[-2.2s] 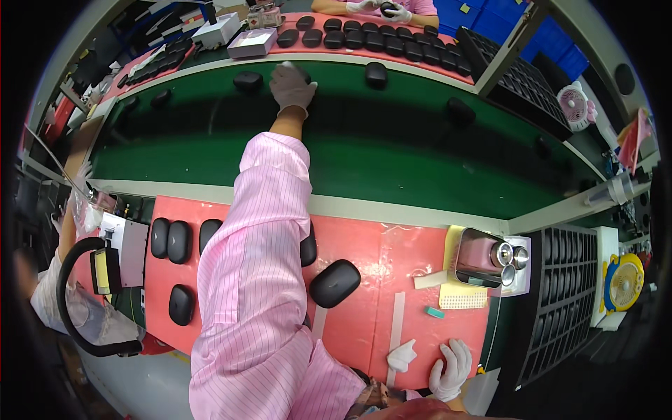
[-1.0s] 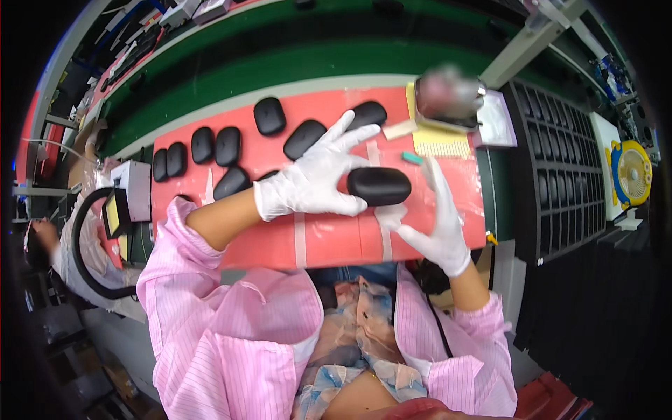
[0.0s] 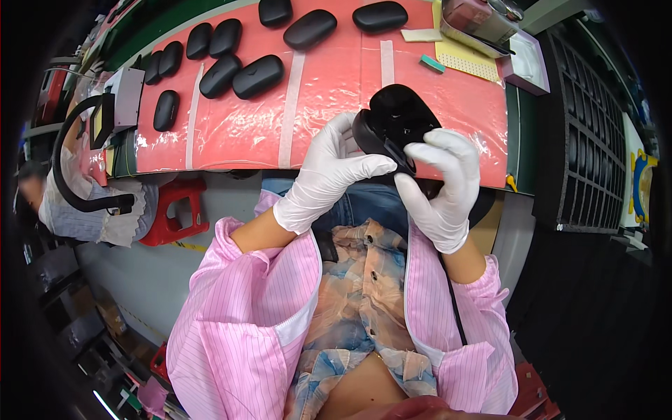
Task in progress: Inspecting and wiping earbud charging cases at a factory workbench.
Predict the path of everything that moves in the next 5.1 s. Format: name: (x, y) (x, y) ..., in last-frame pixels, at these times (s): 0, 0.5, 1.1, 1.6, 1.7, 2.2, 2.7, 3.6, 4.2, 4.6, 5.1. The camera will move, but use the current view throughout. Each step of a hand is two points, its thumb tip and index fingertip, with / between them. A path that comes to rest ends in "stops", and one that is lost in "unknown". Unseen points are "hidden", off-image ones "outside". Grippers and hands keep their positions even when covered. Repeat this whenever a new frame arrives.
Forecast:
black earbud charging case: (395, 128) (358, 145) (232, 206) (155, 191) (148, 195) (172, 204) (233, 134) (281, 142) (295, 125) stops
small white wiping cloth: (399, 108) (399, 108) (396, 111) (413, 120) (407, 116) outside (341, 47) (313, 128) (369, 102) stops
left hand: (392, 166)/(378, 121) (332, 122)/(370, 118) (184, 208)/(255, 169) (154, 184)/(148, 197) (153, 182)/(153, 187) (137, 214)/(170, 174) (172, 137)/(252, 76) (228, 133)/(305, 95) (245, 99)/(311, 92) (248, 98)/(318, 93) (251, 97)/(320, 95)
right hand: (411, 170)/(422, 144) (488, 148)/(489, 139) (406, 121)/(398, 109) (425, 129)/(415, 115) (431, 123)/(422, 109) outside (377, 59)/(351, 42) (346, 132)/(321, 127) (375, 109)/(366, 102) (372, 111)/(363, 104) (369, 113)/(361, 104)

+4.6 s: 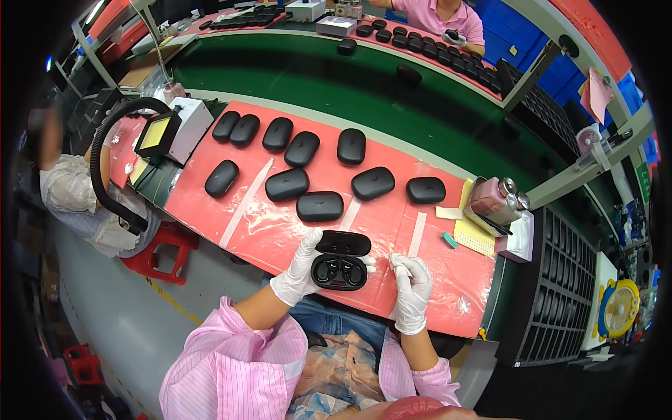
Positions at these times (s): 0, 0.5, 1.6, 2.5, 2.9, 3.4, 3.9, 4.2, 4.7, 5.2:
black earbud charging case: (340, 261) (342, 262) (343, 263) (308, 282) (179, 228) (179, 252) (302, 264) (321, 274) (324, 288) (334, 291)
small white wiping cloth: (397, 260) (396, 260) (394, 261) (398, 258) (409, 256) (401, 261) (372, 255) (364, 282) (360, 293) (345, 281)
left hand: (314, 224)/(364, 241) (316, 225)/(366, 243) (319, 226)/(366, 243) (274, 246)/(343, 271) (156, 229)/(175, 223) (161, 236)/(184, 236) (261, 241)/(326, 221) (278, 241)/(346, 231) (293, 271)/(350, 248) (319, 256)/(359, 260)
right hand: (397, 267)/(393, 259) (395, 268)/(392, 260) (394, 267)/(391, 259) (401, 264)/(397, 257) (410, 260)/(406, 254) (402, 267)/(397, 259) (379, 269)/(366, 256) (379, 290)/(358, 283) (378, 299)/(362, 293) (367, 290)/(347, 282)

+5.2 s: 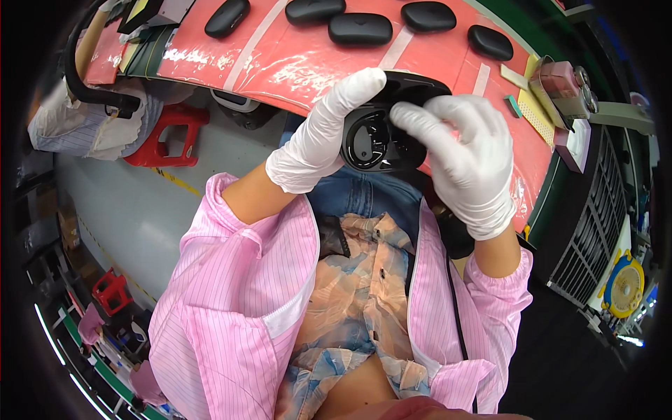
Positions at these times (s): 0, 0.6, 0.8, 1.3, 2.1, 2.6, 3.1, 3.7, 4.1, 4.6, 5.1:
black earbud charging case: (386, 124) (374, 132) (383, 109) (392, 118) (408, 132) (403, 147) (415, 132) (432, 141) (427, 143) (411, 125) (407, 112)
small white wiping cloth: (401, 113) (379, 126) (469, 141) (473, 139) (464, 142) (415, 145) (439, 143) (454, 143) (445, 124) (387, 178) (375, 160)
left hand: (370, 66)/(422, 88) (352, 68)/(419, 91) (336, 43)/(413, 73) (340, 53)/(412, 79) (377, 67)/(435, 113) (400, 112)/(419, 126) (421, 154)/(419, 95) (431, 159)/(441, 85) (428, 159)/(437, 82) (390, 77)/(424, 100) (378, 74)/(412, 84)
right hand: (429, 132)/(406, 114) (429, 147)/(397, 129) (475, 158)/(471, 139) (472, 151)/(471, 135) (462, 157)/(459, 139) (436, 165)/(425, 139) (457, 148)/(445, 127) (450, 146)/(443, 127) (458, 146)/(452, 119) (433, 184)/(406, 172) (407, 171)/(389, 156)

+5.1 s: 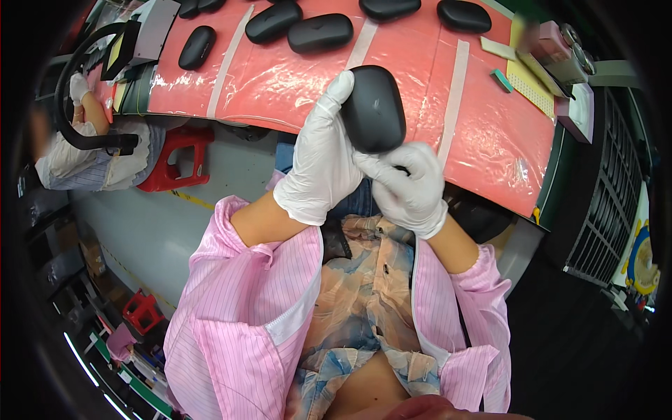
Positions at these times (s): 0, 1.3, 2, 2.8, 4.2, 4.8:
black earbud charging case: (373, 109) (374, 139) (390, 120) (533, 173) (546, 163) (546, 163)
black earbud charging case: hidden hidden hidden outside (386, 121) (395, 133)
small white wiping cloth: (362, 160) (423, 93) (451, 101) (454, 106) stops
left hand: (333, 77)/(373, 79) (357, 71)/(439, 89) (400, 94)/(403, 87) outside (376, 152)/(402, 90) (400, 169)/(405, 111)
right hand: (389, 169)/(363, 158) (438, 132)/(418, 111) (405, 151)/(427, 103) (541, 182)/(557, 170) (399, 164)/(412, 99) (431, 146)/(425, 112)

